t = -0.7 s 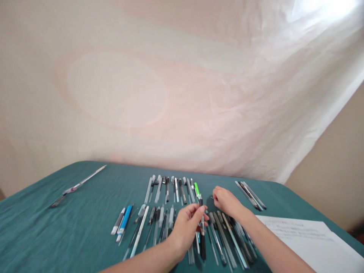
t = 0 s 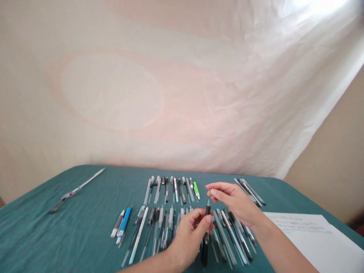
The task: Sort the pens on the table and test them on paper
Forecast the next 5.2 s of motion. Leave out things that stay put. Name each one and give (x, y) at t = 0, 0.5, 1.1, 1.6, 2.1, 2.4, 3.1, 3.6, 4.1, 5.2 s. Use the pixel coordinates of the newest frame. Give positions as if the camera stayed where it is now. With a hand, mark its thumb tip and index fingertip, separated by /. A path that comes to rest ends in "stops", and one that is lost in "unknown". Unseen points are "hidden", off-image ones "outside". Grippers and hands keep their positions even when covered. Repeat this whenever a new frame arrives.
small silver pen tip: hidden hidden (218, 197) (216, 189) (210, 196) (209, 201) (213, 206) (211, 202) (209, 198) hidden
left hand: (211, 218)/(215, 219) (212, 217)/(216, 218) (212, 218)/(216, 218) (212, 218)/(216, 217) (212, 218)/(216, 220) (212, 218)/(216, 220) (215, 223)/(219, 225) (212, 219)/(218, 225) (208, 210)/(215, 219) (209, 214)/(215, 223)
right hand: (213, 191)/(206, 188) (211, 198)/(204, 195) (221, 193)/(219, 195) (218, 189)/(214, 190) (212, 196)/(205, 196) (210, 202)/(205, 203) (214, 207)/(210, 208) (212, 209)/(213, 209) (214, 199)/(204, 193) (212, 202)/(207, 206)

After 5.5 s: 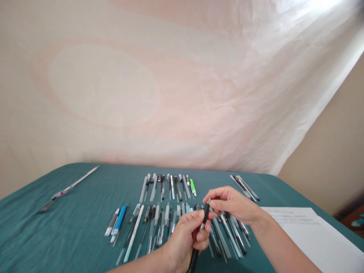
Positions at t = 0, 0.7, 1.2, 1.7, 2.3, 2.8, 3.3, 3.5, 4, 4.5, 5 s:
black retractable pen: (201, 232) (200, 229) (200, 227) (200, 225) (199, 225) (199, 223) (197, 224) (192, 212) (190, 207) (198, 210) (254, 185)
left hand: (205, 211)/(212, 217) (204, 207)/(210, 218) (204, 208)/(211, 217) (203, 206)/(210, 216) (202, 205)/(209, 213) (200, 203)/(207, 214) (202, 204)/(208, 216) (189, 191)/(195, 194) (182, 188)/(186, 188) (190, 193)/(200, 197) (224, 244)/(233, 236)
right hand: (210, 205)/(204, 204) (209, 198)/(207, 201) (209, 197)/(205, 201) (209, 194)/(202, 199) (207, 194)/(204, 199) (204, 195)/(199, 199) (203, 193)/(199, 197) (202, 200)/(199, 184) (201, 234)/(187, 209) (203, 244)/(189, 207) (236, 186)/(238, 186)

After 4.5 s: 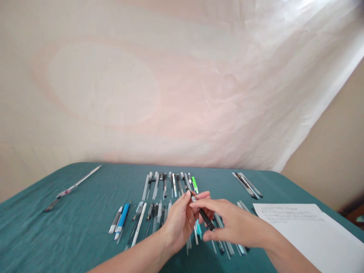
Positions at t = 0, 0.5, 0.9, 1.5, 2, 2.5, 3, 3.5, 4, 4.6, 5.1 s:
black retractable pen: (200, 209) (263, 183) (312, 210) (327, 217) (329, 218) (330, 218) (330, 218) (330, 218) (331, 219) (333, 219) (272, 232)
left hand: (191, 191)/(201, 195) (226, 242)/(235, 234) (226, 254)/(232, 237) (226, 251)/(230, 235) (226, 250)/(231, 234) (227, 250)/(232, 235) (227, 250)/(231, 235) (227, 250)/(231, 235) (227, 250)/(231, 236) (226, 250)/(230, 235) (230, 259)/(242, 240)
right hand: (205, 242)/(190, 206) (237, 184)/(239, 183) (292, 205)/(285, 203) (301, 214)/(305, 222) (301, 214)/(304, 222) (302, 215)/(305, 222) (302, 215)/(305, 222) (302, 215)/(306, 222) (303, 215)/(307, 223) (304, 215)/(307, 222) (248, 213)/(243, 212)

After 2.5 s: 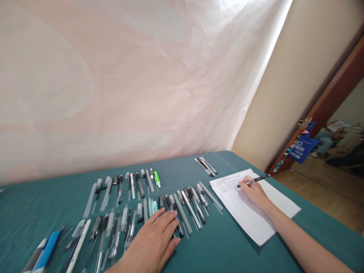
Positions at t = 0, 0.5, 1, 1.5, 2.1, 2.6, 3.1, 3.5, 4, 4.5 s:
black retractable pen: (253, 180) (253, 181) (253, 181) (253, 181) (254, 181) (210, 211) (164, 209) (159, 209) (172, 186) (209, 166)
left hand: (178, 241)/(184, 224) (179, 241)/(184, 224) (178, 241)/(184, 224) (178, 242)/(184, 225) (178, 242)/(183, 224) (180, 250)/(190, 227) (179, 261)/(180, 238) (173, 254)/(176, 232) (176, 252)/(178, 225) (175, 249)/(179, 233)
right hand: (240, 183)/(243, 187) (240, 183)/(243, 187) (241, 183)/(243, 187) (241, 183)/(244, 188) (241, 183)/(244, 187) (198, 197)/(195, 197) (161, 206)/(160, 204) (167, 204)/(157, 194) (177, 183)/(176, 176) (209, 163)/(208, 164)

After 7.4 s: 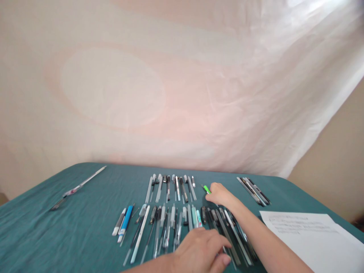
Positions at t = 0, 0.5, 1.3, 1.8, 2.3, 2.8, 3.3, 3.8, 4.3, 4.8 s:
green pen barrel: (208, 190) (209, 194) (211, 192) (204, 195) (209, 202) (207, 202) (206, 199) (207, 202) (210, 203) (213, 205)
thin ink refill: (204, 187) (204, 187) (206, 186) (206, 181) (205, 173) (216, 171) (208, 177) (212, 179) (216, 182) (224, 185)
small pen spring: hidden (202, 191) (202, 191) hidden hidden hidden hidden hidden (215, 186) (234, 166)
left hand: (227, 261)/(230, 250) (220, 244)/(226, 240) (220, 240)/(224, 236) (208, 212)/(207, 208) (212, 214)/(212, 213) (210, 213)/(210, 213) (208, 211)/(209, 211) (209, 213)/(210, 212) (210, 215)/(211, 213) (213, 218)/(215, 217)
right hand: (211, 197)/(212, 197) (214, 200)/(212, 196) (217, 198)/(215, 198) (201, 201)/(201, 199) (207, 185)/(203, 179) (214, 177)/(212, 175) (212, 177)/(207, 179) (212, 190)/(208, 192) (218, 187)/(213, 186) (238, 165)/(236, 161)

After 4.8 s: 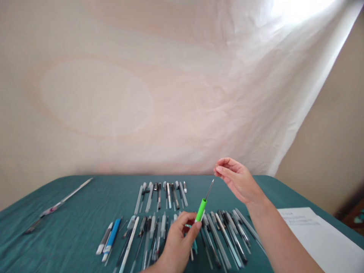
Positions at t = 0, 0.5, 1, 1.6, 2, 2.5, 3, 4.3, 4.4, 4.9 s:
grey and white pen grip section: (185, 187) (185, 187) (185, 187) (185, 187) (184, 188) (191, 189) (225, 167) (207, 188) (207, 188) (210, 190)
small pen spring: (215, 171) (213, 177) (208, 184) hidden hidden hidden hidden hidden hidden hidden
right hand: (219, 169)/(219, 165) (216, 172)/(216, 168) (211, 178)/(210, 174) (205, 174)/(201, 178) (184, 184)/(186, 189) (189, 186)/(191, 190) (229, 164)/(227, 162) (209, 187)/(207, 186) (208, 188)/(207, 187) (213, 190)/(210, 188)

